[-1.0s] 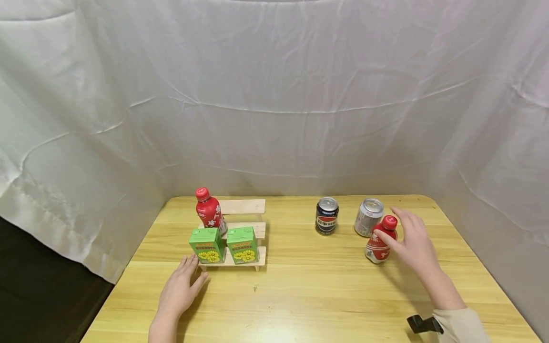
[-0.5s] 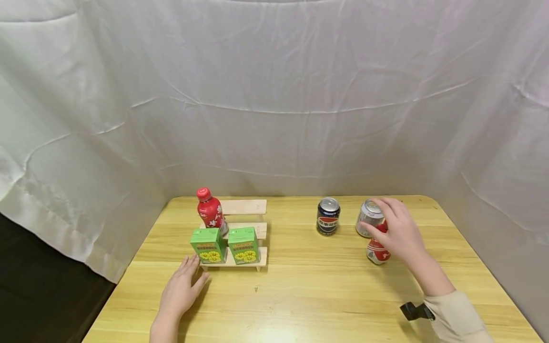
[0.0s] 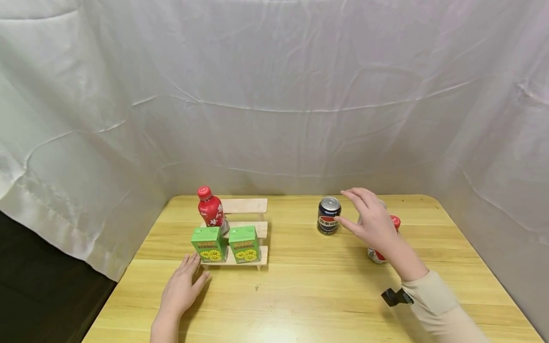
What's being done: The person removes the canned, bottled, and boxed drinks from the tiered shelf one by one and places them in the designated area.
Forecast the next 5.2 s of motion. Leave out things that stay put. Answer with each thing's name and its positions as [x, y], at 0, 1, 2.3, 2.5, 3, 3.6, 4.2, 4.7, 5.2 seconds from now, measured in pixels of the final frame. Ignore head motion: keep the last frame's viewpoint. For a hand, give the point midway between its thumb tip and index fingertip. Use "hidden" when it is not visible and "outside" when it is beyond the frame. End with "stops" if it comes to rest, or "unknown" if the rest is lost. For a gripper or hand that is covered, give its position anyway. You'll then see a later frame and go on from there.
right hand: [340, 206] [282, 212] [231, 208] [226, 207] [214, 207] stops

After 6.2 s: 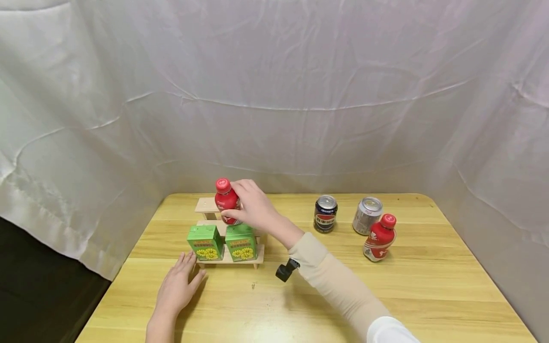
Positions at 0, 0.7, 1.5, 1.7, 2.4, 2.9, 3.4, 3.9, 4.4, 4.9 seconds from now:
red drink bottle: [227, 202] [248, 198] [274, 205] [281, 207] [304, 215] [317, 220] [322, 225] [324, 230] [328, 232] [330, 234]
right hand: [226, 199] [246, 195] [273, 202] [280, 205] [303, 213] [317, 217] [323, 222] [325, 225] [328, 227] [331, 228]

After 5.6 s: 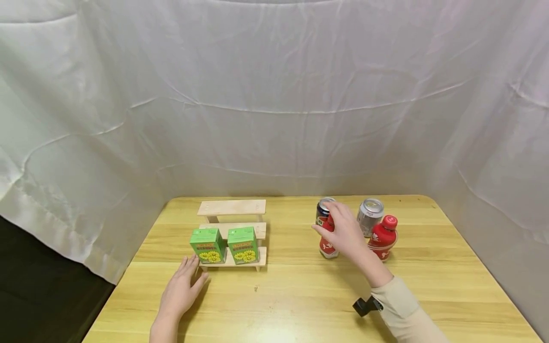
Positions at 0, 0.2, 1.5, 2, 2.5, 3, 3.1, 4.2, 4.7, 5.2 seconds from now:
green drink carton: [244, 246] [244, 246] [244, 246] [242, 246] [243, 246] [254, 247] [256, 247] [302, 256] [323, 260] [346, 263]
right hand: [318, 215] [309, 214] [245, 235] [239, 237] [240, 240] [251, 241] [253, 242] [297, 251] [318, 256] [342, 259]

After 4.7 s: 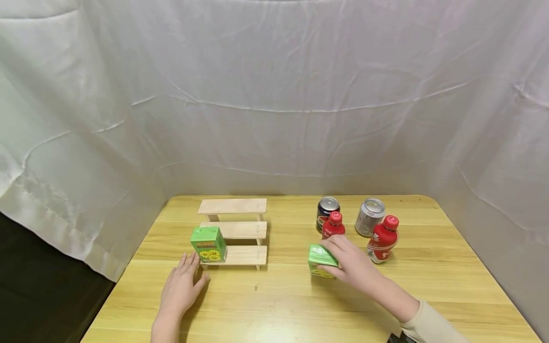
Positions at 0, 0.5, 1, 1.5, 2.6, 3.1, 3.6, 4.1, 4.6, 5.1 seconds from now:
green drink carton: [323, 260] [346, 263] [366, 265] [382, 268] [391, 270] stops
right hand: [319, 256] [343, 259] [365, 261] [381, 263] [393, 263] [394, 262] [387, 256] [360, 250] [323, 254] [290, 256]

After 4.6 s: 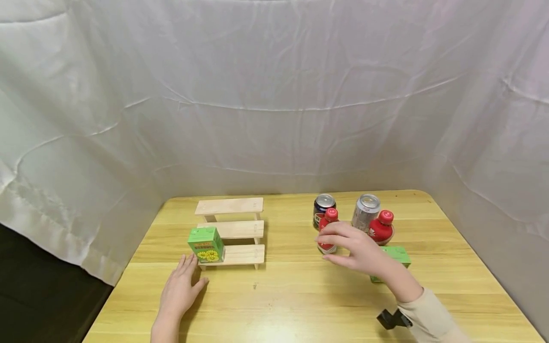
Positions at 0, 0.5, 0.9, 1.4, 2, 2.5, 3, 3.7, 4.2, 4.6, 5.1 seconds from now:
green drink carton: [206, 245] [206, 245] [206, 245] [206, 245] [206, 245] [206, 245] [206, 245] [207, 246] [212, 243] [226, 243] [242, 245]
right hand: [320, 250] [288, 254] [264, 250] [244, 249] [225, 243] [213, 236] [204, 237] [201, 240] [210, 236] [222, 237] [239, 241]

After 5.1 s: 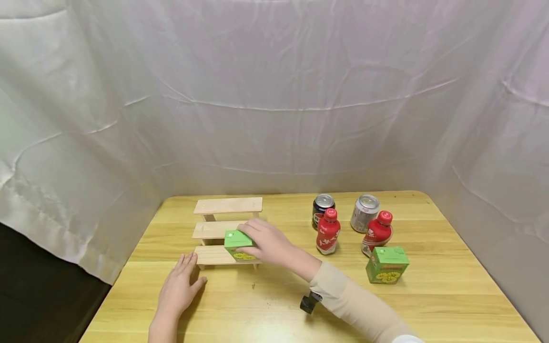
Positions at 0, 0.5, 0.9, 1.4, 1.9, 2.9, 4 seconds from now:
green drink carton: [241, 245] [260, 247] [279, 247] [297, 249] [312, 253] [328, 261] [329, 261]
right hand: [238, 241] [257, 242] [275, 241] [294, 245] [309, 248] [325, 255] [328, 253]

